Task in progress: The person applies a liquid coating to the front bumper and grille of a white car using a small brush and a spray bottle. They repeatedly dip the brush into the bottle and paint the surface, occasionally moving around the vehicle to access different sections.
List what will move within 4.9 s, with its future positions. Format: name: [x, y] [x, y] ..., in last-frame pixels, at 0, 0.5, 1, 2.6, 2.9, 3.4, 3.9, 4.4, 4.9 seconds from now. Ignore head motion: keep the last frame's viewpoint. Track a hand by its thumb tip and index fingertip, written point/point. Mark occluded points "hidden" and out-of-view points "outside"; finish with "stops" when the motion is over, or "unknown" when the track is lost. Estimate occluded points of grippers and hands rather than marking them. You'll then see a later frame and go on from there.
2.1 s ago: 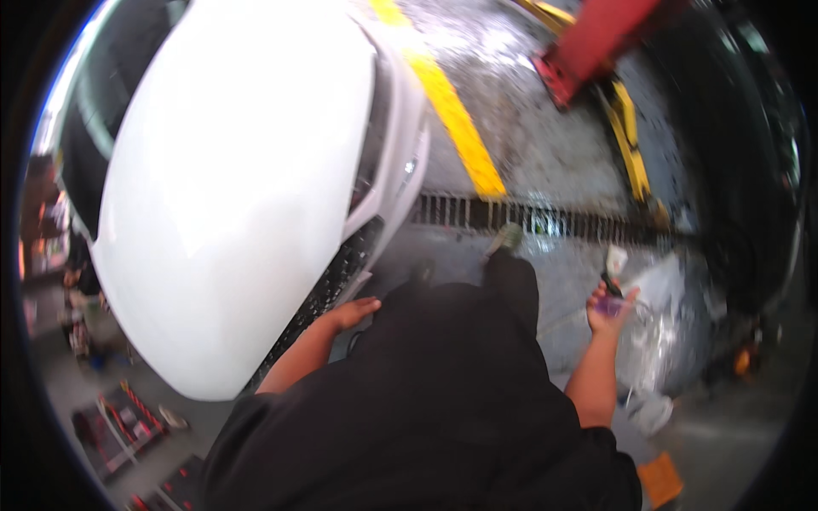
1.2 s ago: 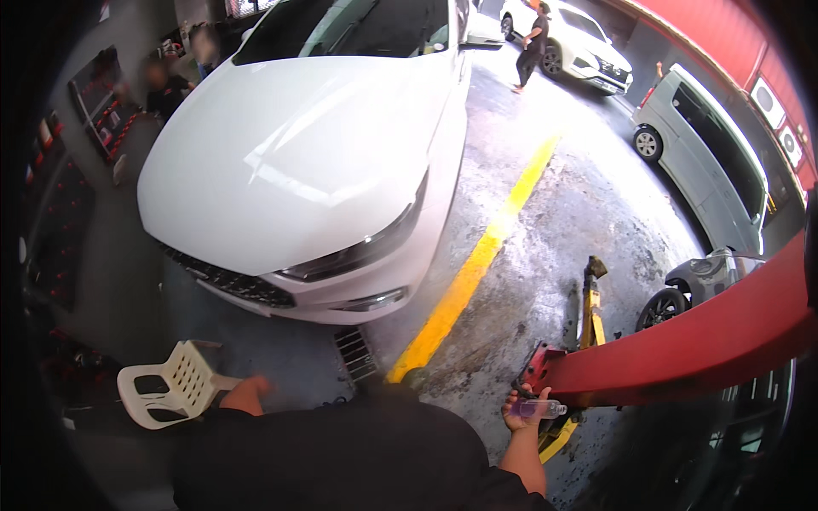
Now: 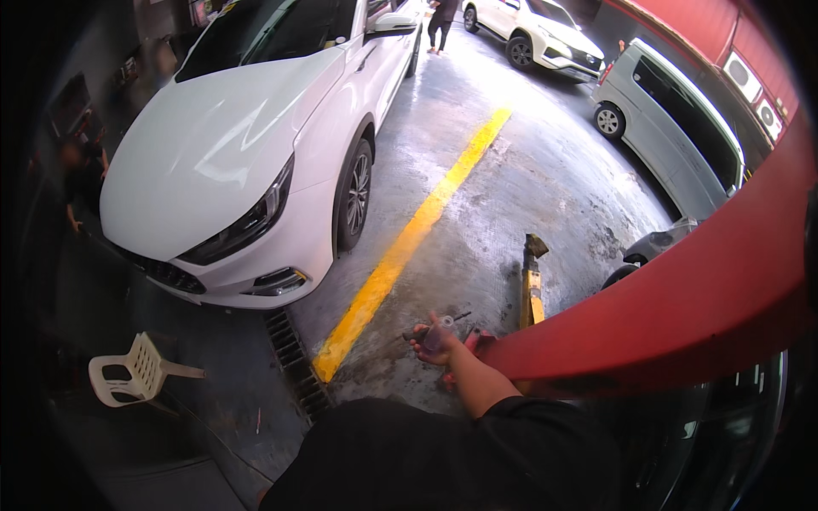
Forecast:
small clear bottle with purple liquid: [437, 336] [423, 350] [419, 365] [428, 432] [421, 456] [436, 457] [417, 461] [375, 431] [335, 398]
black detailing brush: [437, 326] [407, 345] [398, 361] [412, 424] [400, 453] [415, 458] [386, 442] [358, 424] [330, 403]
left hand: [279, 474]/[269, 476] [277, 479]/[267, 482] [277, 495]/[268, 497] [256, 509]/[241, 500] [244, 507]/[235, 498] outside outside outside outside
right hand: [433, 312]/[416, 330] [422, 318]/[401, 339] [414, 335]/[391, 356] [430, 400]/[406, 421] [415, 432]/[390, 447] [426, 443]/[410, 454] [404, 436]/[388, 453] [332, 393]/[327, 415] [320, 384]/[319, 407]

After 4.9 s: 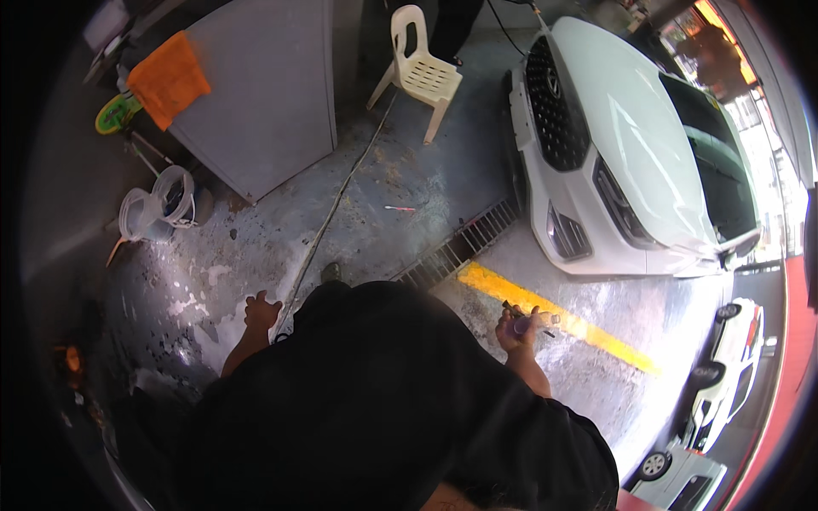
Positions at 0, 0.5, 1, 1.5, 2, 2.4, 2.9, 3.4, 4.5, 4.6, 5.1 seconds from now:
small clear bottle with purple liquid: [533, 323] [494, 360] [460, 374] [460, 361] [455, 360] [460, 370] [458, 372] [457, 366] [449, 327] [449, 309] [483, 237]
black detailing brush: [524, 318] [496, 353] [451, 357] [455, 346] [456, 344] [452, 352] [451, 355] [453, 350] [449, 313] [449, 296] [489, 230]
left hand: [279, 305]/[263, 291] [266, 236]/[257, 219] [256, 196]/[252, 180] [261, 208]/[259, 191] [262, 215]/[260, 197] [262, 210]/[261, 191] [263, 211]/[262, 194] [260, 213]/[258, 195] [263, 202]/[263, 187] [264, 194]/[265, 180] [300, 153]/[302, 137]
right hand: [540, 308]/[518, 310] [514, 346]/[493, 338] [476, 364]/[454, 351] [479, 349]/[458, 336] [482, 350]/[460, 337] [476, 358]/[454, 346] [475, 362]/[452, 349] [478, 355]/[455, 342] [475, 319]/[454, 309] [475, 301]/[455, 292] [506, 228]/[485, 220]

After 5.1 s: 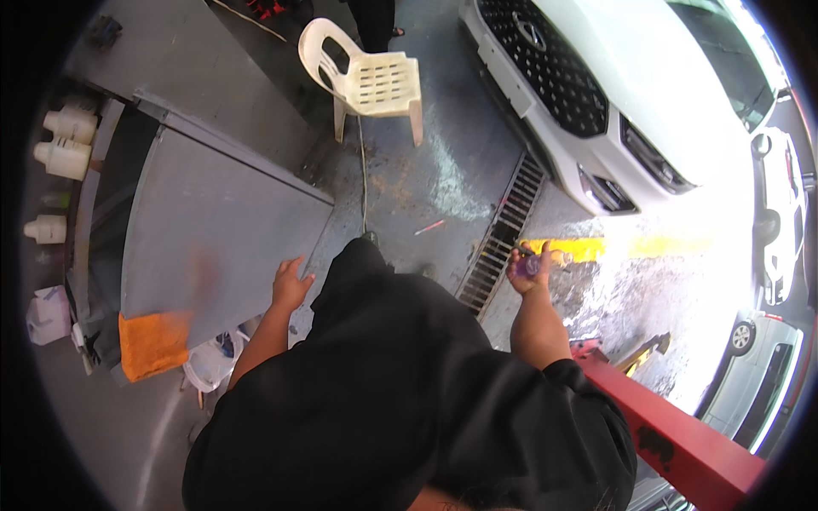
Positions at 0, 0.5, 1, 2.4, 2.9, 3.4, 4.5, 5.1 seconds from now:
small clear bottle with purple liquid: [530, 264] [556, 261] [570, 284] [542, 150] [487, 140] [486, 137] [477, 107] [480, 75]
black detailing brush: [534, 254] [561, 256] [559, 265] [539, 141] [496, 137] [494, 134] [486, 116] [488, 98]
cream plastic chair: [364, 79] [364, 79] [358, 77] [347, 66] hidden hidden hidden hidden
left hand: [312, 276]/[301, 257] [340, 170]/[329, 153] [316, 78]/[299, 85] unknown
right hand: [550, 243]/[526, 246] [577, 245]/[554, 239] [586, 269]/[562, 257] [551, 137]/[531, 137] [507, 136]/[487, 129] [503, 133]/[489, 123] [495, 107]/[482, 99] [498, 82]/[488, 77]

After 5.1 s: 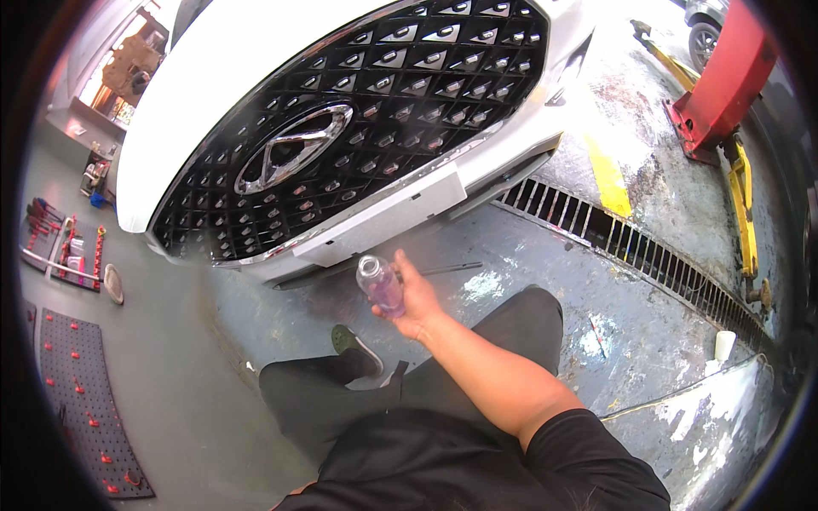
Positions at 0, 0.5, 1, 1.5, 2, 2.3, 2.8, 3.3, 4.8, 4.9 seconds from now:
small clear bottle with purple liquid: [381, 286] [425, 269] [403, 288] [363, 314] [319, 295] [338, 299] [352, 302] [346, 311] stops
black detailing brush: [432, 272] [437, 262] [394, 283] [390, 300] [401, 278] [427, 290] [432, 296] [414, 283] [405, 276] [404, 275]
left hand: [333, 451]/[331, 448] outside [353, 372]/[328, 327] [361, 344]/[339, 309] [329, 311]/[307, 289] [342, 314]/[325, 292] [355, 318]/[342, 296] [352, 329]/[336, 306] [333, 335]/[327, 312] [332, 337]/[326, 314]
right hand: [399, 252]/[382, 268] [423, 240]/[402, 261] [389, 260]/[375, 281] [360, 291]/[351, 298] [376, 274]/[381, 273] [402, 291]/[407, 291] [411, 298]/[415, 303] [391, 285]/[392, 280] [367, 288]/[377, 295] [366, 288]/[377, 295]

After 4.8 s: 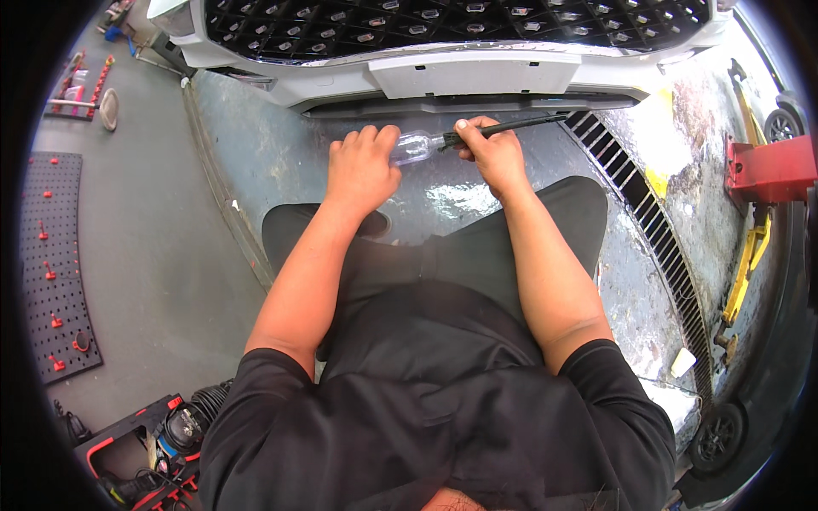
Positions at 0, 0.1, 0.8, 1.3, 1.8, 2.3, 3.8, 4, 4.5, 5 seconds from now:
small clear bottle with purple liquid: [412, 148] [411, 149] [398, 133] [384, 122] [389, 119] [399, 124] [396, 121] [395, 119] [401, 123] [404, 121]
black detailing brush: [501, 128] [500, 127] [489, 134] outside outside outside [251, 4] outside outside outside
left hand: [386, 165]/[391, 136] [385, 167]/[390, 138] [405, 162]/[389, 134] [383, 148]/[378, 123] [383, 149]/[379, 125] [391, 153]/[390, 128] [389, 154]/[388, 130] [389, 151]/[387, 127] [392, 151]/[393, 127] [396, 153]/[399, 128]
right hand: [457, 123]/[457, 137] [456, 123]/[456, 138] [468, 130]/[466, 128] outside outside outside outside outside outside outside

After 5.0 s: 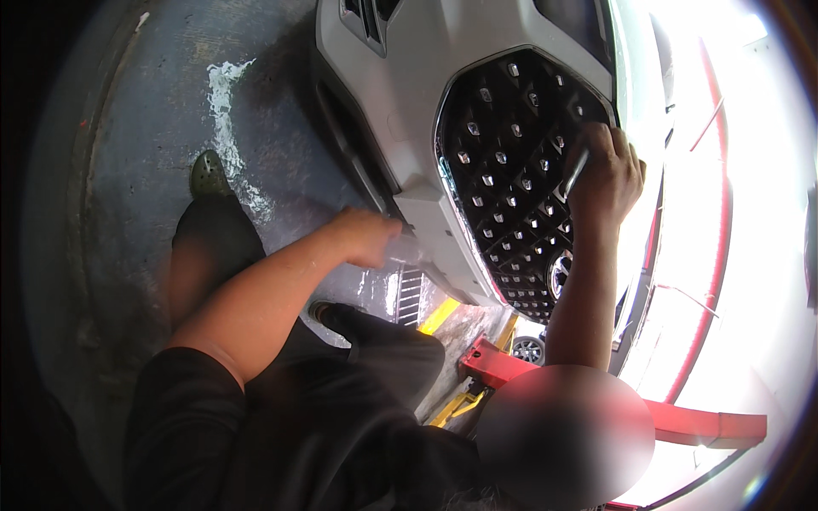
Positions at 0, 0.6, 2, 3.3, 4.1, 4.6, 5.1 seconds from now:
black detailing brush: [576, 167] [596, 121] [595, 176] [576, 184] [599, 195] [599, 216] [594, 188]
right hand: [591, 141]/[587, 130] [570, 105]/[573, 96] [587, 141]/[589, 131] [578, 163]/[581, 160] [589, 183]/[591, 180] [584, 177]/[587, 171] [579, 160]/[584, 157]

